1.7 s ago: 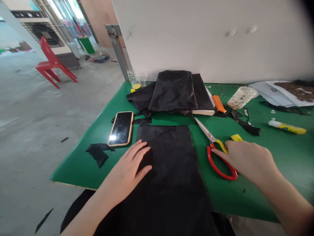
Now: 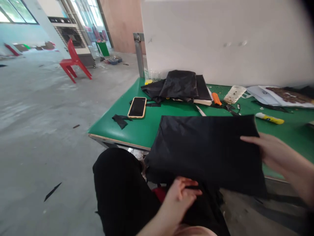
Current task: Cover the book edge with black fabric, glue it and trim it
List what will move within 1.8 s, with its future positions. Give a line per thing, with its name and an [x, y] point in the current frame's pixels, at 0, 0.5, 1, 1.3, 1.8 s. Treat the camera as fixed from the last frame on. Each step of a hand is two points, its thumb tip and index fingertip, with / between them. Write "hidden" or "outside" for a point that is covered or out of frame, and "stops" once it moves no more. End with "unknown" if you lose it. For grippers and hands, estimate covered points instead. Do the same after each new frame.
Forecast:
book covered in black fabric: [206, 151] [186, 126] [166, 134] stops
left hand: [199, 198]/[192, 182] [166, 155]/[169, 157] [179, 164]/[181, 170] [188, 170]/[184, 163] [196, 174]/[197, 177]
right hand: [240, 136]/[234, 132] [205, 88]/[204, 98] [160, 106]/[158, 104] [182, 98]/[178, 96] [223, 124]/[221, 126]

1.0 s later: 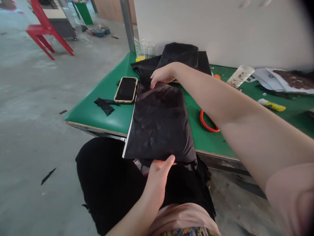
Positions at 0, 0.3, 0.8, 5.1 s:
left hand: [173, 156]/[175, 162] [182, 163]/[179, 155] [191, 166]/[192, 170] [199, 181]/[199, 172]
right hand: [153, 88]/[151, 86] [181, 76]/[176, 72] [226, 111]/[223, 113] unknown

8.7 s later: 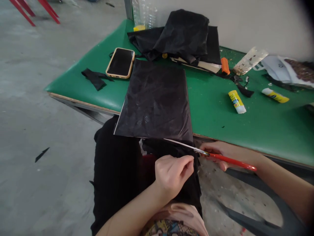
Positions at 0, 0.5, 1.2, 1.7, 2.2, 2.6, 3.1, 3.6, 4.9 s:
scissors with red and yellow handles: [209, 155] [207, 156] [207, 154] [203, 154] [204, 155] [199, 156] [198, 157] [196, 157] [198, 161]
left hand: [189, 161]/[193, 161] [188, 162]/[193, 163] [189, 165]/[192, 165] [188, 165]/[192, 164] [187, 166]/[192, 166] [187, 165]/[191, 166] [186, 166]/[191, 167] [187, 165]/[190, 168] [181, 174]/[186, 176]
right hand: [222, 174]/[204, 160] [213, 178]/[211, 162] [221, 175]/[205, 160] [212, 173]/[203, 160] [222, 173]/[203, 163] [212, 172]/[197, 161] [212, 170]/[196, 164] [207, 168]/[187, 163] [218, 178]/[193, 167]

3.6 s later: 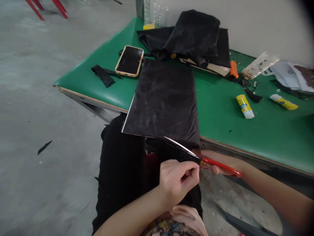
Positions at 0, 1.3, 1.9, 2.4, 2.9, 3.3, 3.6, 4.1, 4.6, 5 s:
scissors with red and yellow handles: [203, 160] [205, 164] [209, 158] [200, 156] [214, 166] [259, 186] [270, 186] [245, 185] [230, 162] [234, 171]
left hand: [195, 168]/[199, 171] [188, 176]/[194, 179] [186, 179]/[192, 182] [186, 180]/[191, 183] [185, 191]/[188, 195] [161, 159]/[164, 159] [159, 148]/[161, 140] [184, 158]/[184, 158] [154, 149]/[154, 141] [149, 130]/[147, 125]
right hand: [216, 172]/[193, 166] [228, 183]/[199, 170] [232, 176]/[204, 166] [216, 173]/[204, 163] [241, 194]/[212, 174] [281, 208]/[238, 179] [251, 194]/[247, 175] [262, 204]/[236, 190] [245, 174]/[225, 172] [253, 185]/[224, 179]

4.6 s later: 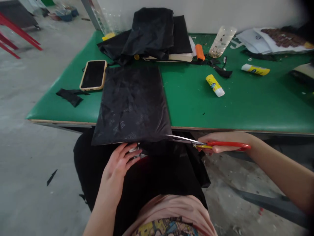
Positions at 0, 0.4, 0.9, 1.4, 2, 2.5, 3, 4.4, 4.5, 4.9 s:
scissors with red and yellow handles: [205, 144] [208, 152] [190, 152] [178, 150] [177, 151] [176, 150] [177, 151] [186, 161] [188, 161] [171, 157]
left hand: [124, 153]/[128, 145] [115, 137]/[114, 133] [100, 124]/[105, 119] [91, 126]/[104, 135] [147, 151]/[147, 150] [147, 150]/[148, 149] [148, 149]/[149, 152] [142, 157]/[141, 162] stops
right hand: [215, 153]/[205, 155] [221, 161]/[205, 162] [199, 163]/[186, 160] [183, 159]/[175, 158] [181, 158]/[175, 159] [179, 159]/[176, 158] [179, 164]/[181, 158] [201, 181]/[181, 167] [202, 179]/[183, 168] [180, 173]/[171, 164]

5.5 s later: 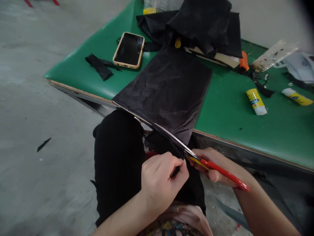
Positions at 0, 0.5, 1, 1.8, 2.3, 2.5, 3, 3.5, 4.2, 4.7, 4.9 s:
scissors with red and yellow handles: [198, 159] [200, 162] [196, 158] [194, 154] [220, 164] [223, 172] [229, 189] [222, 179] [215, 167] [221, 168] [218, 167]
left hand: [181, 163]/[182, 170] [180, 164]/[182, 171] [180, 164]/[182, 172] [178, 165]/[179, 174] [168, 169]/[168, 176] [158, 158]/[160, 160] [169, 153]/[171, 152] [166, 147]/[169, 160] [164, 148]/[165, 161] stops
right hand: [217, 182]/[195, 170] [232, 189]/[192, 169] [227, 183]/[192, 167] [210, 180]/[203, 160] [258, 191]/[215, 176] unknown

